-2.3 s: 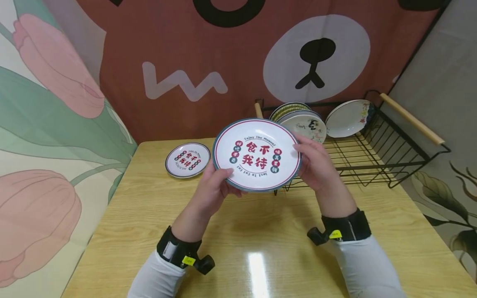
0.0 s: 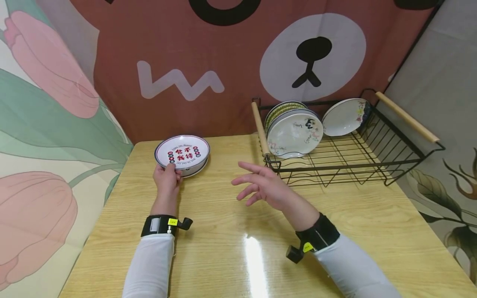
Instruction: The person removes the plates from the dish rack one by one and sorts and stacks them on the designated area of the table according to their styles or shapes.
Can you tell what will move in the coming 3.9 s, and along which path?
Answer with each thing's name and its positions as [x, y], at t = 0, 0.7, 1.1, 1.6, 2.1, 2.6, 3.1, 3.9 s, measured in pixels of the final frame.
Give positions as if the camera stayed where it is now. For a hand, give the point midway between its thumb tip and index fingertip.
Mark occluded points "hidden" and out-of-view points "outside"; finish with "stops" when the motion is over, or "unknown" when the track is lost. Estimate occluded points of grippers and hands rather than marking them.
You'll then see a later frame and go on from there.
left hand: [172, 161] [173, 165] [172, 166] [172, 167] [171, 170] [172, 167] [166, 154] [197, 141]
right hand: [242, 170] [242, 169] [241, 170] [240, 173] [240, 174] [240, 173] [239, 169] [267, 109]

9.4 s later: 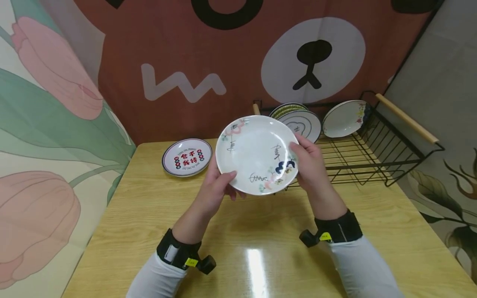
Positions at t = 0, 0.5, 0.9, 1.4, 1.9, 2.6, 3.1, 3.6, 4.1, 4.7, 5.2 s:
white plate with floral and cartoon print: [258, 155] [254, 155] [249, 154] [238, 146] [213, 138] [189, 146] [186, 154] stops
left hand: [232, 157] [228, 157] [222, 154] [212, 150] [190, 145] [170, 154] [167, 161] [168, 163] stops
right hand: [292, 135] [288, 136] [282, 139] [274, 145] [255, 159] [245, 174] [246, 174] [246, 175] [245, 175] stops

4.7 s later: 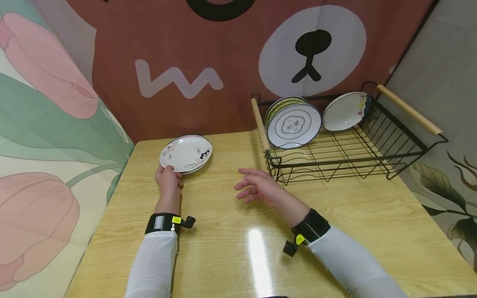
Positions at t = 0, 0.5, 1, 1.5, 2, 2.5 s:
left hand: [168, 163] [167, 164] [166, 163] [165, 164] [169, 148] [181, 139]
right hand: [243, 174] [242, 175] [241, 175] [240, 175] [237, 169] [256, 113]

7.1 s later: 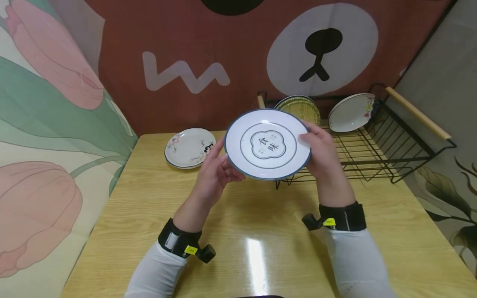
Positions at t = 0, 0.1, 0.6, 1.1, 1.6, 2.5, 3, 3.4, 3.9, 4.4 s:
blue-rimmed white plate with center emblem: [268, 144] [267, 146] [259, 146] [254, 146] [239, 138] [195, 140] [190, 146] stops
left hand: [230, 144] [231, 144] [228, 145] [225, 145] [211, 139] [174, 148] [169, 153] stops
right hand: [299, 125] [298, 126] [292, 128] [287, 132] [280, 136] [252, 154] [250, 157] stops

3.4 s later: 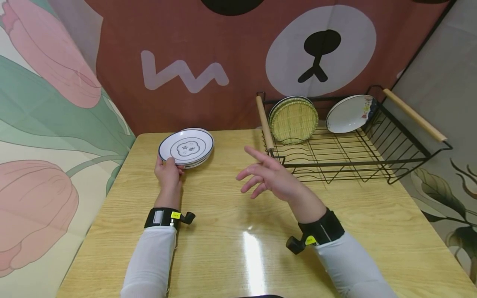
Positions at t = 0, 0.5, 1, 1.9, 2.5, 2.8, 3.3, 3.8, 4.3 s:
left hand: [165, 155] [166, 156] [168, 156] [168, 158] [169, 158] [169, 159] [163, 157] [172, 139] [188, 133]
right hand: [248, 158] [247, 157] [247, 157] [247, 159] [247, 158] [248, 157] [250, 155] [267, 123] [285, 80]

